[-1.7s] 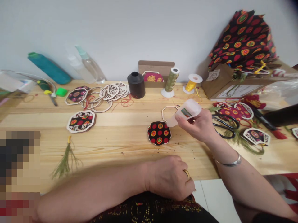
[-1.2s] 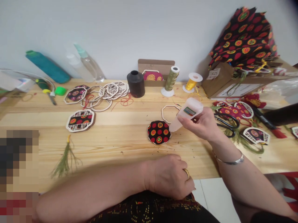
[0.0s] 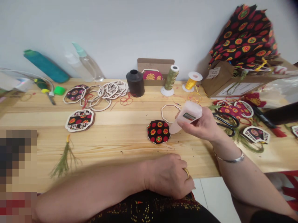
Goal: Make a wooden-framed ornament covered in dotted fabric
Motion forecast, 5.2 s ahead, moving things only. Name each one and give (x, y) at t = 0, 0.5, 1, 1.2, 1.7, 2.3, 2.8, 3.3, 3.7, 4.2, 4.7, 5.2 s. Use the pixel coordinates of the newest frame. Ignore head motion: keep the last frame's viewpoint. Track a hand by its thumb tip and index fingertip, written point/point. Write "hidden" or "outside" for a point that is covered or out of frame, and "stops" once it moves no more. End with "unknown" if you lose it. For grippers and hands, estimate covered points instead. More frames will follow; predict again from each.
translucent white glue bottle: (188, 115) (181, 116) (170, 120) (170, 120) (171, 118) (171, 119) (170, 120) (173, 120) (172, 124) (174, 122) (180, 112) (175, 121)
left hand: (191, 182)/(180, 182) (192, 183)/(181, 181) (191, 182)/(181, 182) (191, 183)/(180, 182) (191, 182)/(181, 182) (191, 181)/(180, 182) (191, 181)/(181, 182) (190, 182)/(181, 182) (191, 182)/(181, 181) (195, 179)/(183, 176) (173, 161)/(165, 148) (161, 146)/(143, 111)
right hand: (179, 122)/(185, 126) (171, 124)/(170, 118) (162, 128)/(160, 121) (161, 127)/(161, 121) (162, 125)/(162, 119) (162, 124)/(162, 120) (161, 127)/(160, 122) (163, 127)/(162, 123) (163, 132)/(162, 129) (165, 130)/(164, 126) (175, 114)/(175, 122) (166, 128)/(167, 127)

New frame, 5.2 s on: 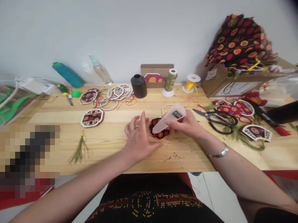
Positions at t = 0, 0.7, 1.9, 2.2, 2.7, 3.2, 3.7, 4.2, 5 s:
translucent white glue bottle: (172, 117) (169, 118) (171, 120) (172, 120) (178, 117) (177, 117) (182, 113) (181, 110) (178, 109)
left hand: (161, 142)/(145, 109) (156, 135)/(148, 107) (153, 136)/(148, 108) stops
right hand: (164, 122)/(165, 123) (163, 125)/(161, 122) (165, 127)/(164, 124) (166, 128)/(166, 126) (171, 124)/(172, 124) (170, 125)/(172, 126) (175, 120)/(178, 121) (171, 115)/(171, 109) (170, 113)/(170, 111)

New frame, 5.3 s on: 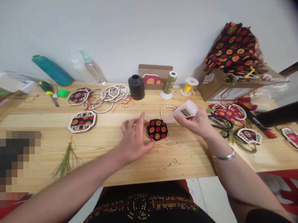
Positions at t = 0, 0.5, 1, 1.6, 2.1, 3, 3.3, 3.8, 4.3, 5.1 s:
translucent white glue bottle: (183, 113) (185, 116) (190, 106) (198, 84) (181, 90) stops
thin octagonal wooden frame: (169, 114) (169, 114) (169, 114) (169, 114) (169, 114) (171, 115) (170, 116) (157, 127) (155, 125) (157, 127)
left hand: (152, 139)/(146, 112) (152, 139)/(146, 111) (151, 138)/(145, 111) (152, 139)/(145, 110) (152, 139)/(144, 110) (142, 125)/(146, 114) (148, 127)/(149, 115) (150, 129)/(152, 122) (147, 126)/(149, 120) (155, 137)/(148, 121)
right hand: (174, 117)/(176, 119) (177, 121)/(176, 119) (184, 118)/(181, 99) (189, 92)/(199, 80) (174, 95)/(179, 91) (182, 111)/(180, 115) (178, 112)/(178, 117) (168, 120)/(169, 124) (164, 135)/(161, 116) (164, 137)/(162, 120)

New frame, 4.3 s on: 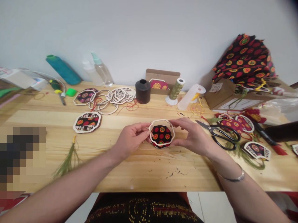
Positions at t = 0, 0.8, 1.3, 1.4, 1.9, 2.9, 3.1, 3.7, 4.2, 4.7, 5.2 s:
left hand: (152, 132)/(154, 125) (158, 144)/(153, 126) (157, 144)/(152, 128) (157, 144)/(152, 128) (159, 144)/(153, 129) (157, 146)/(152, 128) (157, 146)/(152, 129) (157, 147)/(152, 128) (159, 145)/(152, 128) stops
right hand: (168, 143)/(167, 122) (168, 144)/(167, 126) (167, 144)/(165, 127) (167, 144)/(164, 127) (167, 144)/(164, 129) (172, 135)/(167, 129) (171, 145)/(169, 132) (169, 146)/(173, 135) (170, 144)/(173, 135) stops

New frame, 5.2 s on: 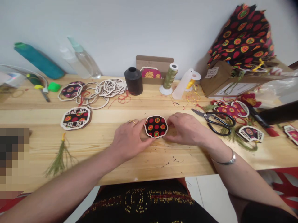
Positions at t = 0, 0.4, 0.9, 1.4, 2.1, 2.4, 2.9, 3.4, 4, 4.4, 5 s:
right hand: (166, 134)/(169, 127) (166, 134)/(169, 127) (167, 133)/(169, 128) (164, 129)/(159, 115) (162, 134)/(157, 115) (163, 133)/(157, 115) (162, 134)/(158, 116) (163, 134)/(158, 118) (161, 135)/(156, 115) (160, 134)/(154, 117) (160, 134)/(154, 114)

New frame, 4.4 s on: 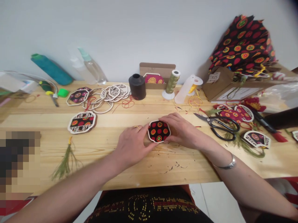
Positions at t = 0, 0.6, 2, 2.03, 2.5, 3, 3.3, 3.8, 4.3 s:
right hand: (163, 139)/(157, 121) (164, 139)/(157, 118) (164, 139)/(157, 117) (164, 139)/(158, 117) (164, 139)/(158, 116) (167, 139)/(160, 115) (167, 139)/(160, 115) (167, 140)/(159, 116) (166, 140)/(157, 119)

